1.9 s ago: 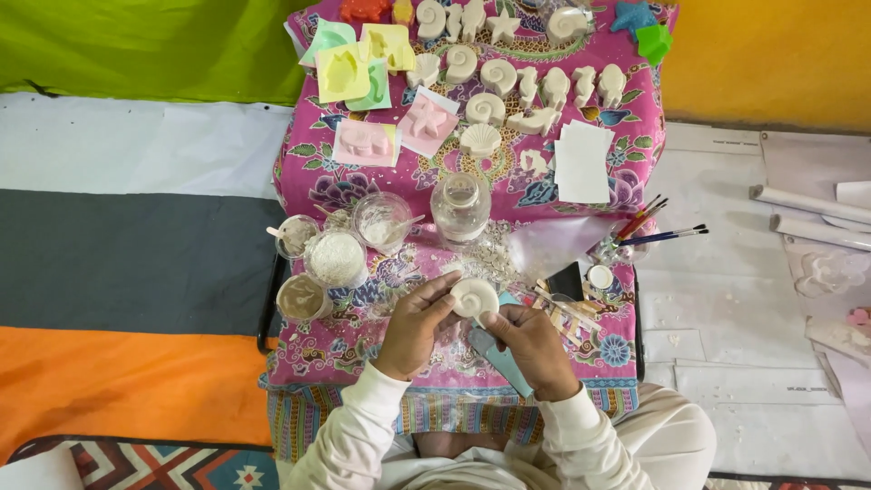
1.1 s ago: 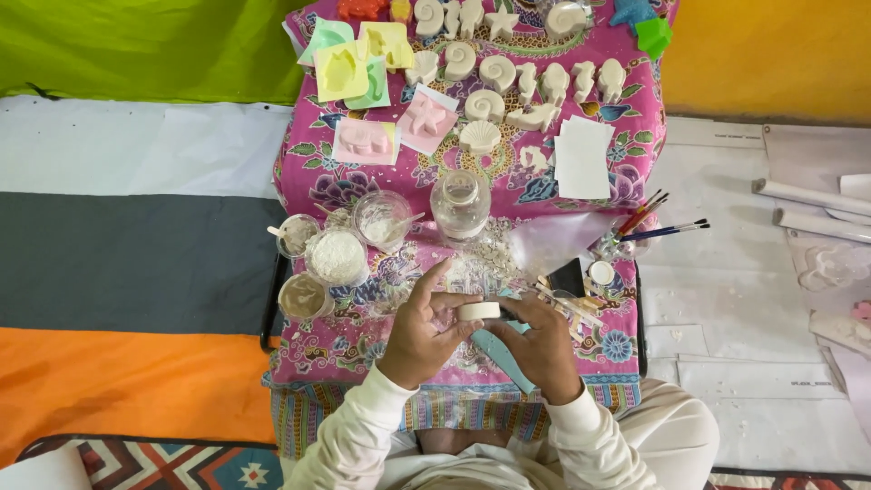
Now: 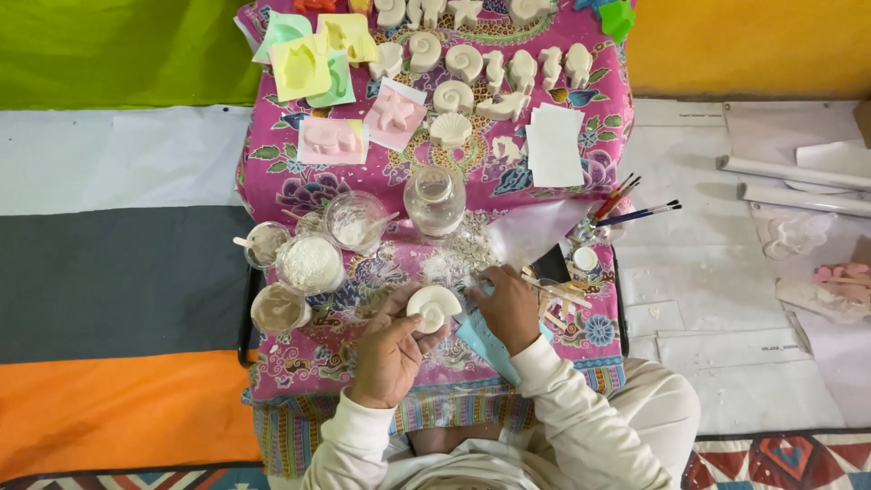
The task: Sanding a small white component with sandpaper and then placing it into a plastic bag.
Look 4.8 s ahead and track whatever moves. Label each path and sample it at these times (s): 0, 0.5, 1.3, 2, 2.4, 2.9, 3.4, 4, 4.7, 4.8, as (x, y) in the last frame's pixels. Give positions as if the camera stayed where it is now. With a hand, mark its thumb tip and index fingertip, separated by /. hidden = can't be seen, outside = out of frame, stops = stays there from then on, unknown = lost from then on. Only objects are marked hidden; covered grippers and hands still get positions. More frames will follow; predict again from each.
white plaster spiral shell: (433, 308) (433, 306) (434, 304) (444, 300) (459, 326) (468, 308) (489, 333) (495, 325) (548, 269) (539, 274)
clear plastic bag: hidden hidden (531, 233) (521, 258) (470, 285) (459, 317) (461, 325) (466, 337) (471, 281) (464, 278)
left hand: (420, 315)/(419, 282) (417, 319)/(418, 282) (417, 316)/(422, 275) (448, 310)/(435, 265) (461, 325)/(437, 268) (463, 330)/(430, 276) (480, 340)/(478, 329) (472, 320)/(487, 322) (428, 301)/(429, 296) (407, 279)/(404, 276)
right hand: (473, 291)/(481, 280) (506, 261)/(509, 251) (512, 259)/(518, 255) (543, 239)/(529, 236) (475, 303)/(467, 295) (469, 321)/(479, 318) (501, 333)/(491, 325) (510, 331)/(504, 321) (557, 269)/(549, 259) (551, 271)/(541, 263)

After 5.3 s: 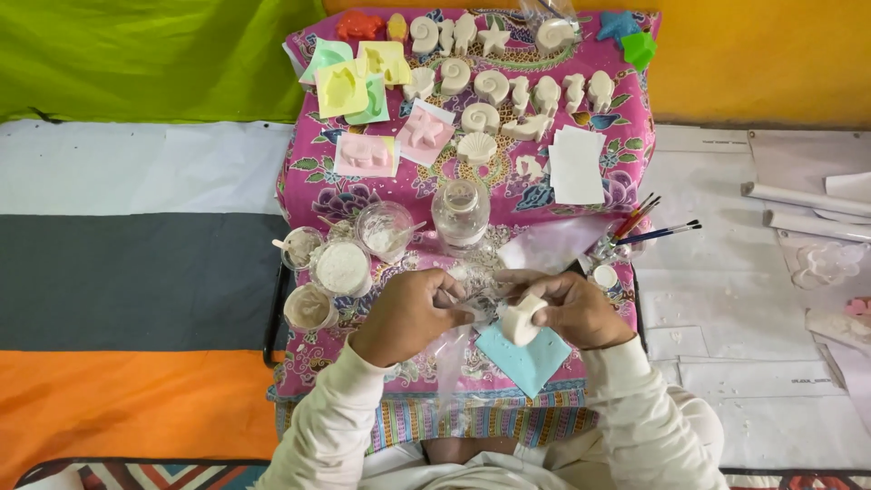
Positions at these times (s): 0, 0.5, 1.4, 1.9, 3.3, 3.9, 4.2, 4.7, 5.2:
white plaster spiral shell: (521, 320) (493, 308) (496, 298) (508, 272) (504, 256) (503, 274) (500, 273) (506, 272) (502, 280)
clear plastic bag: (460, 333) (464, 321) (480, 300) (467, 301) (462, 293) (467, 292) (472, 296) stops
left hand: (469, 316)/(461, 299) (452, 248)/(443, 245) (468, 269)/(467, 284) (461, 285)/(444, 274) (464, 293)/(456, 272) (457, 295)/(452, 274) (464, 307)/(459, 285) (470, 309)/(468, 280) (475, 313)/(462, 284)
right hand: (536, 321)/(519, 307) (501, 311)/(494, 303) (495, 291)/(494, 292) (520, 271)/(516, 274) (501, 259)/(519, 245) (501, 273)/(511, 259) (500, 277)/(506, 255) (505, 268)/(510, 250) (496, 281)/(500, 261)

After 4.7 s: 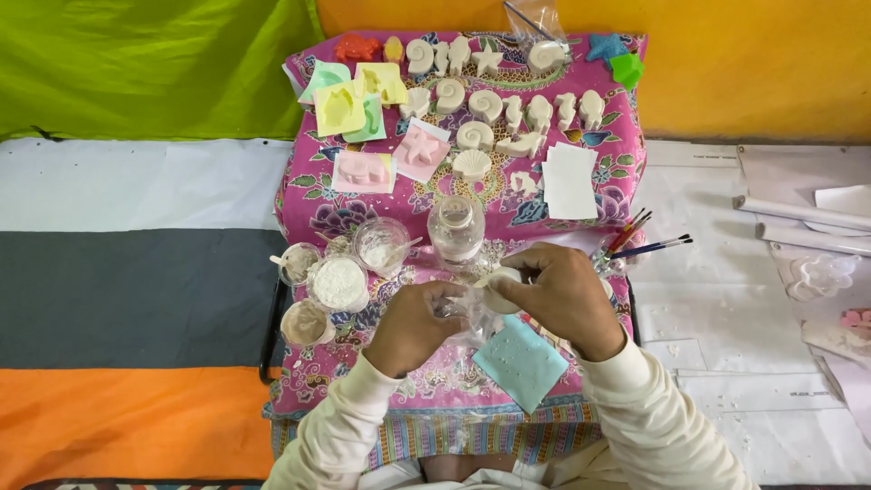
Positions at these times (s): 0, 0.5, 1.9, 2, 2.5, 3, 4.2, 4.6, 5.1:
white plaster spiral shell: (499, 289) (496, 297) (480, 275) (484, 273) (500, 284) (499, 255) (481, 258) (476, 280) (477, 291)
clear plastic bag: (471, 316) (470, 317) (489, 311) (493, 311) (498, 271) (510, 210) (456, 208) (476, 225) (491, 234)
left hand: (464, 326)/(463, 297) (469, 330)/(457, 301) (480, 261)/(477, 245) (476, 258)/(477, 245) (471, 254)/(478, 217) (513, 278)/(498, 247) (493, 260)/(483, 240) (480, 243)/(479, 261) (487, 242)/(491, 247)
right hand: (499, 285)/(504, 267) (489, 297)/(493, 278) (506, 244)/(502, 253) (508, 240)/(501, 249) (535, 216)/(524, 236) (555, 185)/(547, 169) (494, 268)/(505, 222) (509, 259)/(504, 252) (486, 288)/(507, 244)

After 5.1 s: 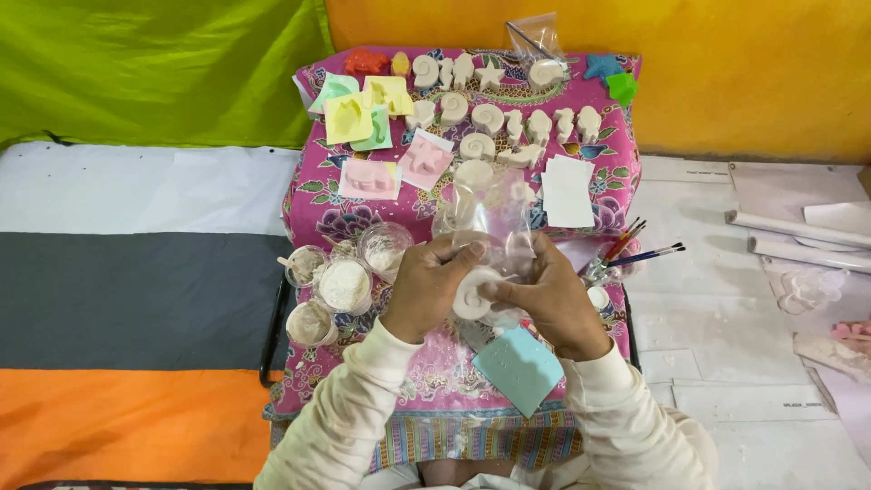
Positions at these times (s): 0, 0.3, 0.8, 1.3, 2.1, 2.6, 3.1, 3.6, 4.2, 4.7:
white plaster spiral shell: (476, 293) (497, 267) (493, 274) (497, 268) (492, 269) (466, 287) (500, 297) (486, 308) (503, 304) (500, 305)
clear plastic bag: (490, 238) (531, 223) (541, 241) (549, 244) (544, 267) (498, 248) (482, 251) (469, 254) (548, 285) (541, 294)
left hand: (486, 245)/(489, 250) (490, 296)/(472, 260) (458, 260)/(460, 259) (483, 287)/(478, 273) (491, 295)/(471, 267) (504, 308)/(477, 277) (503, 308)/(494, 294) (465, 292)/(481, 285) (490, 322)/(468, 285) (471, 298)/(474, 305)
right hand: (485, 289)/(505, 248) (505, 265)/(528, 220) (507, 278)/(511, 254) (509, 279)/(517, 251) (486, 311)/(493, 262) (499, 302)/(504, 290) (528, 269)/(526, 275) (513, 295)/(509, 291) (509, 322)/(509, 310) (497, 333)/(503, 304)

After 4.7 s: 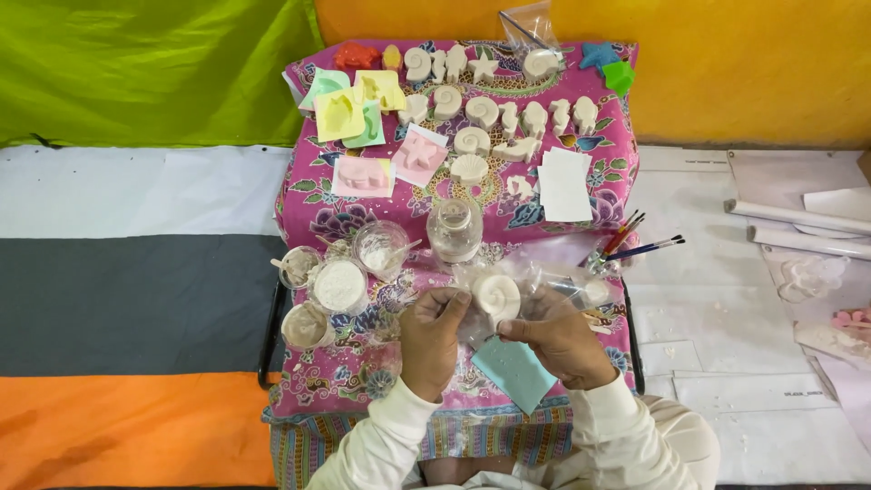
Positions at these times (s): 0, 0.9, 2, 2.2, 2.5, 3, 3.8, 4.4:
white plaster spiral shell: (497, 298) (494, 306) (493, 288) (496, 275) (500, 276) (486, 258) (486, 277) (488, 294)
clear plastic bag: (538, 286) (541, 288) (514, 249) (517, 236) (517, 236) (494, 202) (488, 217) (483, 237)
left hand: (467, 292)/(471, 298) (496, 348)/(484, 287) (476, 293)/(479, 293) (459, 284)/(475, 292) (517, 295)/(503, 272) (495, 267)/(482, 254) (489, 270)/(489, 270) (467, 264)/(478, 272)
right hand: (494, 327)/(500, 297) (501, 346)/(513, 289) (512, 200)/(513, 200) (513, 188)/(516, 181) (506, 198)/(509, 184) (500, 284)/(502, 269) (518, 283)/(525, 287) (523, 302)/(530, 312)

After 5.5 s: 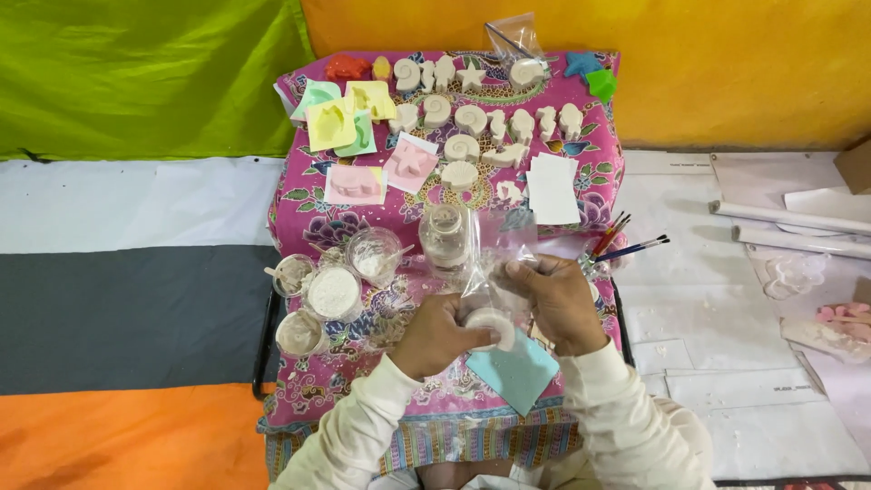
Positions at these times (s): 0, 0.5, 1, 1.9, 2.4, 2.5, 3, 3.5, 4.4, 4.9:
white plaster spiral shell: (489, 329) (488, 334) (476, 330) (478, 329) (473, 329) (473, 331) (459, 328) (471, 334) (474, 322) (476, 325)
clear plastic bag: (493, 275) (496, 287) (477, 292) (472, 280) (474, 282) (472, 283) (449, 270) (458, 276) (457, 270) (463, 277)
red paintbrush with yellow band: (604, 237) (604, 237) (604, 237) (606, 233) (608, 230) (609, 226) (549, 270) (523, 290) (539, 293) (532, 300)
left hand: (498, 338)/(488, 326) (487, 354)/(486, 331) (489, 339)/(488, 322) (491, 342)/(480, 304) (486, 339)/(476, 306) (487, 339)/(477, 303) (458, 321)/(451, 304) (479, 335)/(469, 312) (492, 330)/(478, 312) (495, 336)/(482, 310)
right hand: (509, 265)/(508, 270) (517, 245)/(516, 242) (502, 251)/(500, 255) (601, 240)/(607, 245) (603, 231)/(610, 233) (608, 228)/(614, 229) (591, 240)/(592, 245) (552, 269)/(555, 266) (501, 324)/(507, 306) (505, 324)/(510, 294)

